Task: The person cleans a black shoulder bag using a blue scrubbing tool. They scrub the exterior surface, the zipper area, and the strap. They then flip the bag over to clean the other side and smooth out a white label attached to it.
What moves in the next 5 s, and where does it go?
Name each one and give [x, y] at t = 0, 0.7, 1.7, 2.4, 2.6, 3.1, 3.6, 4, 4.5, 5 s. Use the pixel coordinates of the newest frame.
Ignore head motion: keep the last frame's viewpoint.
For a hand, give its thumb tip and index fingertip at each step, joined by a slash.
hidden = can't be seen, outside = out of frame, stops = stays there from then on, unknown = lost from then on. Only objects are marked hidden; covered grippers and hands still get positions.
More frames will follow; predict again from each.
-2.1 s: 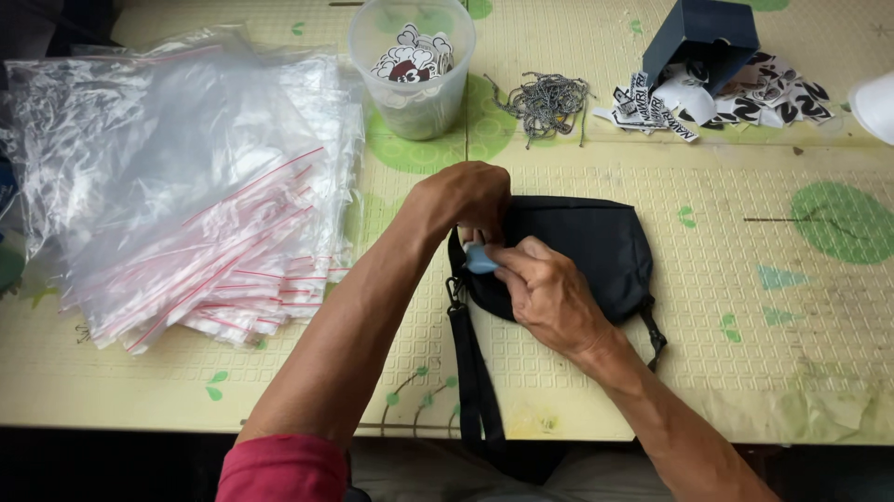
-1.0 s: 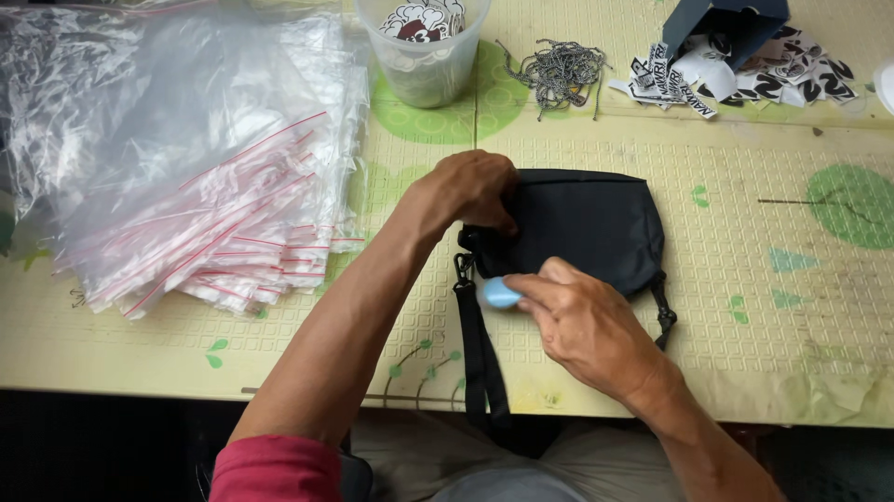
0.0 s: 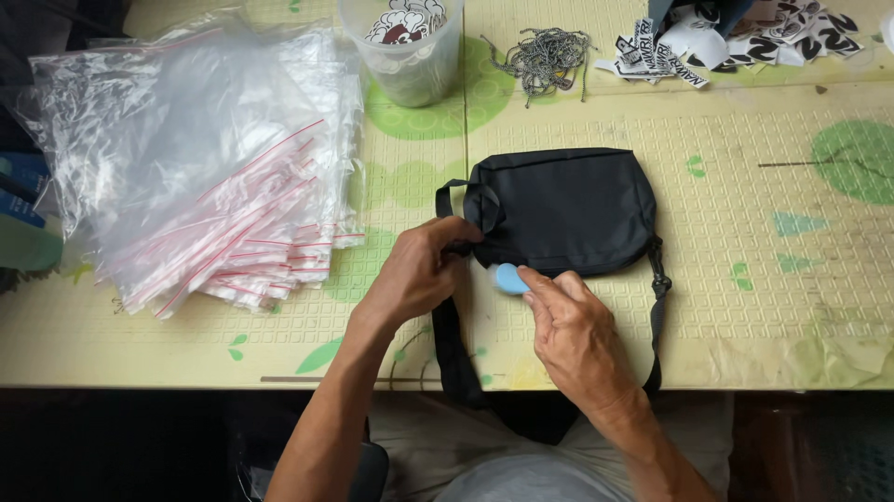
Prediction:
light blue scrubbing brush: [517, 282] hidden [485, 274] [475, 308] [486, 266] [481, 307] [563, 232] [566, 236] [569, 216] [526, 234]
left hand: [442, 263]/[481, 241] [436, 245]/[474, 231] [450, 262]/[463, 223] [453, 265]/[477, 237] [452, 271]/[474, 237] [452, 272]/[477, 240] [483, 265]/[467, 234] [490, 267]/[475, 242] [534, 250]/[506, 232] [538, 258]/[493, 243]
right hand: [528, 298]/[521, 266] [479, 246]/[482, 255] [498, 270]/[486, 265] [481, 306]/[464, 297] [502, 280]/[489, 265] [490, 317]/[484, 296] [565, 245]/[568, 221] [572, 242]/[570, 229] [588, 227]/[574, 213] [552, 234]/[529, 240]

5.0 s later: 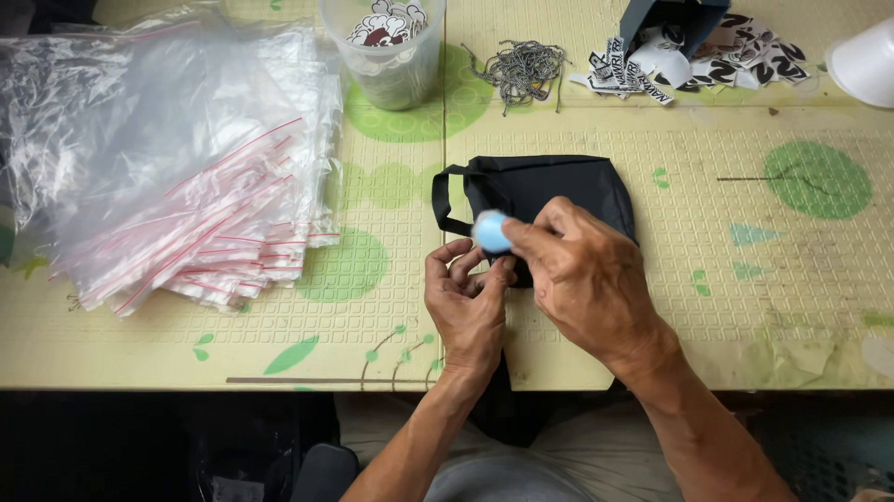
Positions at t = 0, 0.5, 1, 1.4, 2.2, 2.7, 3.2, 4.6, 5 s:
black shoulder bag: [550, 219] [549, 216] [553, 214] [555, 212] [568, 210] [570, 211] [569, 211] [573, 211] [575, 206]
light blue scrubbing brush: [499, 234] [518, 224] [497, 247] [497, 273] [508, 263] [501, 279] [513, 275] [557, 222] [523, 242]
left hand: [511, 259]/[468, 245] [511, 261]/[470, 246] [500, 275]/[466, 242] [486, 283]/[468, 237] [487, 280]/[478, 234] [489, 290]/[485, 232] [491, 285]/[477, 234] [534, 262]/[495, 249] [530, 266]/[490, 248]
right hand: [523, 236]/[502, 240] [542, 232]/[522, 232] [511, 251]/[502, 253] [512, 278]/[503, 274] [524, 269]/[510, 258] [516, 282]/[506, 274] [532, 284]/[514, 275] [570, 233]/[562, 217] [538, 250]/[522, 241]

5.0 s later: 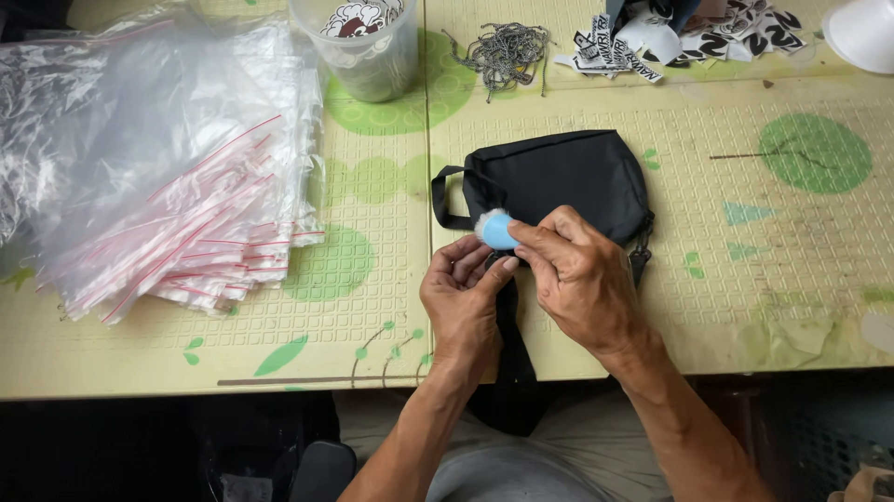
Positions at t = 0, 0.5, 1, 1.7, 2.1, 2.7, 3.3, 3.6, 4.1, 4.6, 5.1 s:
black shoulder bag: [557, 192] [561, 192] [560, 194] [572, 194] [576, 192] [576, 197] [577, 199] [577, 198] [575, 197] [560, 201] [547, 205]
light blue scrubbing brush: [504, 233] [500, 253] [513, 235] [535, 203] [503, 230] [664, 276] [623, 254] [697, 219] [547, 328] [508, 209] [582, 154]
left hand: [514, 256]/[474, 239] [511, 264]/[474, 241] [510, 266]/[475, 236] [489, 264]/[476, 245] [480, 235]/[488, 191] [530, 244]/[512, 246] [522, 221]/[490, 240] [520, 220]/[494, 242] [516, 260]/[505, 237] [488, 259]/[487, 242] [487, 223]/[454, 203]
right hand: [519, 241]/[503, 231] [517, 260]/[502, 255] [534, 244]/[517, 239] [545, 212]/[541, 199] [516, 240]/[507, 227] [680, 308]/[681, 265] [637, 285]/[632, 256] [703, 256]/[703, 228] [585, 351]/[556, 325] [524, 229]/[508, 207] [595, 180]/[591, 153]

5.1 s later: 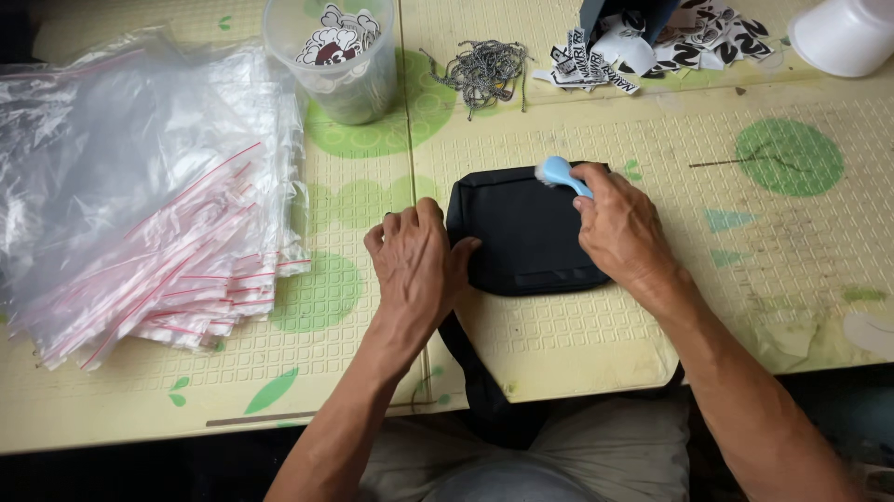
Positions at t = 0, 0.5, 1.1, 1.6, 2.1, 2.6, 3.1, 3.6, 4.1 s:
black shoulder bag: [534, 229] [542, 225] [552, 227] [556, 221] [631, 113] [516, 220] [506, 222] [504, 218] [503, 214]
light blue scrubbing brush: [564, 176] [478, 189] [688, 160] [702, 154] [718, 157] [674, 159] [458, 253] [513, 180] [591, 290]
left hand: [475, 249]/[441, 231] [467, 229]/[443, 224] [546, 253]/[534, 211] [647, 254]/[661, 242] [568, 176]/[544, 158] [439, 246]/[425, 246] [409, 249]/[415, 251] [462, 264]/[431, 234] [483, 280]/[426, 229]
right hand: [578, 201]/[573, 174] [494, 205]/[479, 186] [695, 185]/[694, 162] [707, 180]/[712, 156] [717, 182]/[707, 165] [689, 185]/[685, 163] [479, 253]/[459, 241] [529, 196]/[520, 180] [621, 281]/[582, 278]

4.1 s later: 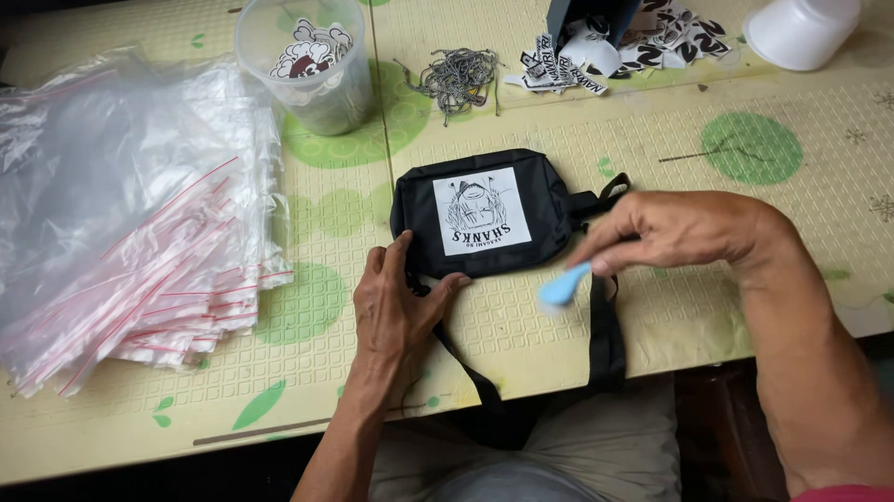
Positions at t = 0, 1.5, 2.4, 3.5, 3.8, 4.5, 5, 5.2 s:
light blue scrubbing brush: [568, 282] [463, 195] [507, 243] [499, 141] [499, 139] [435, 145] [583, 129] [555, 187]
left hand: [465, 278]/[406, 232] [458, 282]/[399, 222] [412, 252]/[386, 226] [400, 193]/[392, 195] [400, 201]/[404, 203] [397, 210]/[403, 198] [397, 218]/[404, 187] [446, 200]/[407, 183]
right hand: [595, 272]/[559, 271] [486, 198]/[469, 190] [536, 259]/[511, 229] [507, 153]/[500, 133] [509, 153]/[503, 130] [459, 157]/[439, 142] [604, 143]/[585, 122] [577, 203]/[555, 198]

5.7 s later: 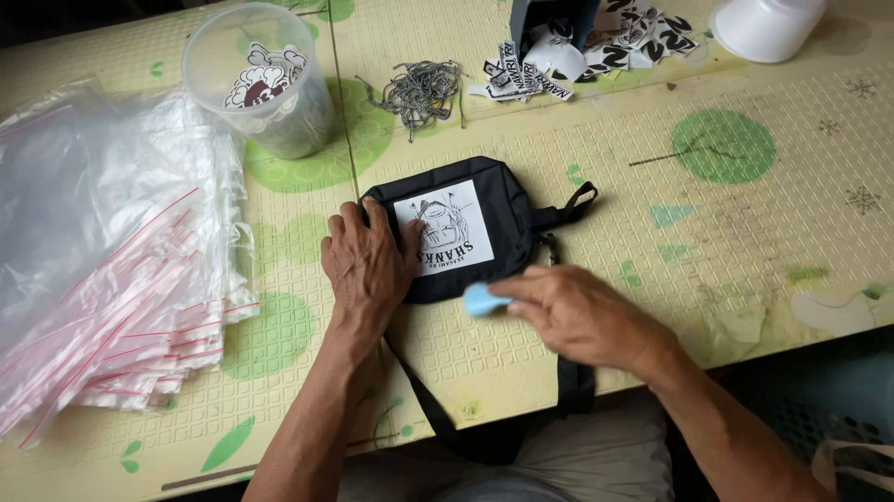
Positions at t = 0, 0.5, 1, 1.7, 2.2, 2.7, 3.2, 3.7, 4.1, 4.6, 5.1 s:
black shoulder bag: [447, 230] [444, 230] [443, 226] [442, 228] [441, 227] [443, 229] [440, 229] [440, 230] [439, 228] [460, 249] [457, 247]
light blue scrubbing brush: [492, 298] [546, 219] [523, 176] [566, 232] [527, 229] [530, 227] [499, 303] [515, 312] [529, 319] [526, 287] [442, 323]
left hand: [417, 221]/[369, 203] [416, 232]/[416, 198] [472, 236]/[466, 199] [502, 199]/[498, 201] [484, 201]/[479, 203] [479, 196]/[474, 196] [480, 189]/[474, 193] [499, 196]/[493, 207] [464, 281]/[474, 261] [495, 243]/[475, 243] [481, 237]/[458, 244]
right hand: [513, 305]/[492, 293] [567, 237]/[546, 215] [538, 193]/[522, 176] [585, 262]/[572, 232] [545, 252]/[525, 234] [551, 251]/[532, 234] [525, 319]/[503, 306] [432, 370]/[393, 360] [547, 356]/[535, 310] [549, 320]/[535, 289] [454, 360]/[453, 324]

